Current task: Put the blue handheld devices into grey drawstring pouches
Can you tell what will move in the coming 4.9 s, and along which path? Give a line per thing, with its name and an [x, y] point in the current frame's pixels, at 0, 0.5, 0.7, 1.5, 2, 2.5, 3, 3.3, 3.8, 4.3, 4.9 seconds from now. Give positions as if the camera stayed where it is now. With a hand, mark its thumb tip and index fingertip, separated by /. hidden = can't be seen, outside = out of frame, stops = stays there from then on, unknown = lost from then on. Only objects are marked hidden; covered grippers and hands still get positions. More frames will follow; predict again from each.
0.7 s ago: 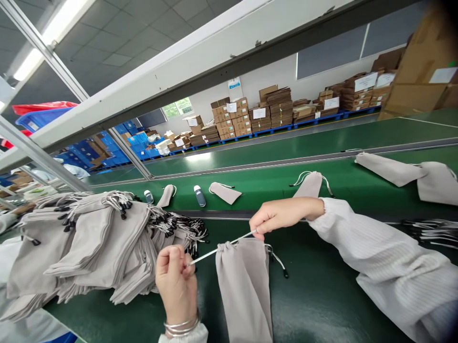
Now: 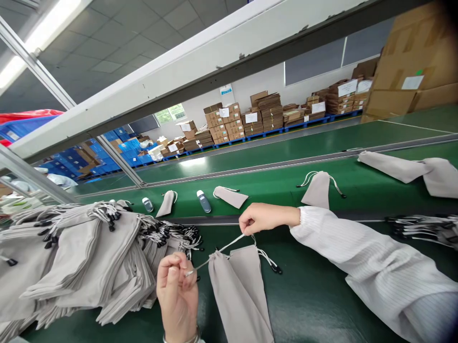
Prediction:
grey drawstring pouch: [234, 299] [235, 301] [238, 299] [329, 177] stops
blue handheld device: [204, 201] [204, 201] [204, 201] [204, 201] [204, 201] [204, 201] [248, 195] [255, 194] [240, 208] hidden hidden
grey drawstring pouch: [251, 276] [251, 276] [251, 276] [251, 276] [263, 304] [259, 305] [263, 303] [262, 301] [263, 301] [249, 303] [275, 219]
left hand: [176, 264]/[179, 263] [176, 266]/[180, 264] [180, 264]/[184, 262] [246, 278]/[250, 285] [228, 256]/[228, 254] [223, 254]/[224, 249] [231, 264]/[235, 259] [229, 263]/[234, 260] [229, 261]/[233, 267] [222, 259]/[216, 266] [219, 252]/[220, 249]
right hand: [246, 234]/[248, 236] [242, 230]/[248, 232] [239, 220]/[245, 222] [246, 236]/[247, 233] [246, 254]/[245, 253] [244, 254]/[244, 252] [248, 207]/[247, 202] [256, 202]/[259, 194] [231, 210]/[237, 196] [227, 251]/[226, 253] [271, 166]/[273, 179]

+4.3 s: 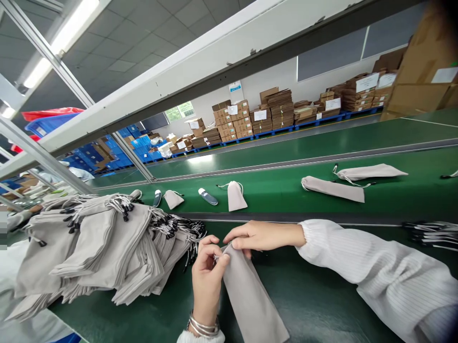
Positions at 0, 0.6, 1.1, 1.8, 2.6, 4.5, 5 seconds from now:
grey drawstring pouch: [253, 296] [282, 217] [336, 170] [336, 170] [336, 170] hidden hidden
blue handheld device: [208, 196] [208, 196] [208, 196] [229, 196] [225, 227] hidden hidden
grey drawstring pouch: hidden [252, 266] [259, 276] [245, 275] [254, 295] [283, 198] [283, 198]
left hand: [227, 253]/[222, 260] [225, 247]/[226, 244] [240, 258]/[244, 261] [225, 262]/[233, 259] [233, 262]/[233, 265] unknown
right hand: [233, 246]/[231, 248] [280, 163]/[281, 176] [247, 234]/[239, 229] [235, 196]/[235, 193] [233, 216]/[240, 199] [265, 191]/[260, 187] outside

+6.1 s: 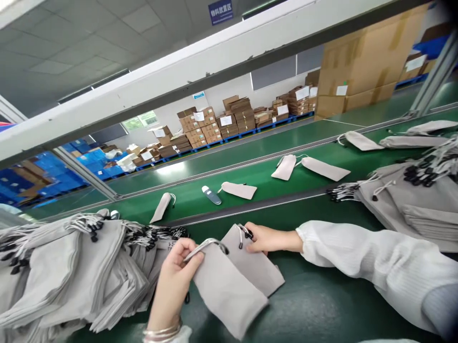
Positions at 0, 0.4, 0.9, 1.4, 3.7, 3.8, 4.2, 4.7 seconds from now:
blue handheld device: [212, 195] [212, 195] [219, 193] [217, 216] hidden hidden hidden hidden
grey drawstring pouch: [229, 291] [242, 270] [233, 269] [238, 272] [285, 176] stops
thick stack of grey pouches: [408, 205] [408, 205] [408, 205] [408, 205] [375, 206] [339, 230] [279, 276] [235, 290]
left hand: [204, 250]/[197, 254] [224, 247]/[226, 243] [215, 252]/[220, 253] [225, 245]/[222, 253] unknown
right hand: [248, 252]/[246, 238] [243, 217]/[241, 218] [216, 197]/[220, 193] [216, 217]/[217, 208] [369, 201]/[351, 193] [332, 224]/[317, 207] [278, 266]/[258, 253] [235, 261]/[223, 260]

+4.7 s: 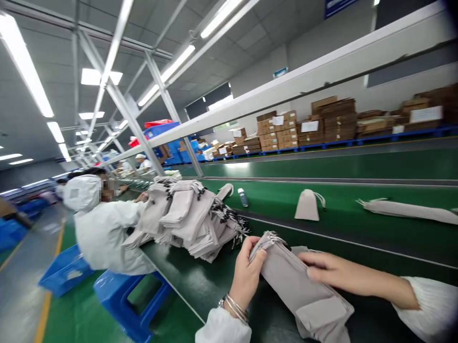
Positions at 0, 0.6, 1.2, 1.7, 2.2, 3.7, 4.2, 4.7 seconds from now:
thin stack of grey pouches: [324, 282] [309, 282] hidden hidden hidden hidden hidden hidden
thick stack of grey pouches: [304, 291] [267, 294] [310, 300] [319, 299] [293, 269] stops
grey drawstring pouch: hidden hidden hidden hidden [318, 300] [290, 247] [298, 244] [354, 194]
left hand: [265, 249]/[265, 245] [247, 243]/[251, 244] [299, 255]/[295, 263] [292, 248]/[289, 256] [285, 250]/[287, 252] [310, 241]/[295, 241] [261, 217]/[254, 223] [288, 253]/[295, 250]
right hand: [304, 268]/[287, 260] [307, 258]/[316, 258] [292, 254]/[291, 259] [298, 250]/[286, 247] [301, 251]/[292, 247] unknown

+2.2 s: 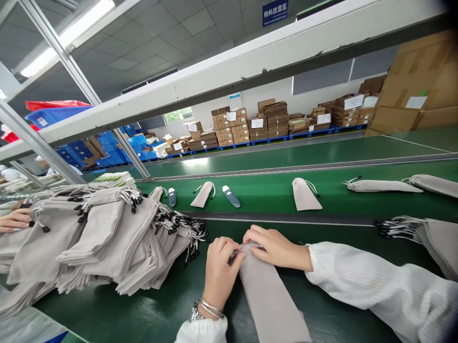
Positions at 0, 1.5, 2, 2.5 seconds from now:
grey drawstring pouch: [272, 295] [242, 254] [247, 254] [291, 184]
left hand: [240, 252]/[242, 254] [260, 243]/[247, 245] [205, 231]/[200, 237] [243, 256]/[249, 251]

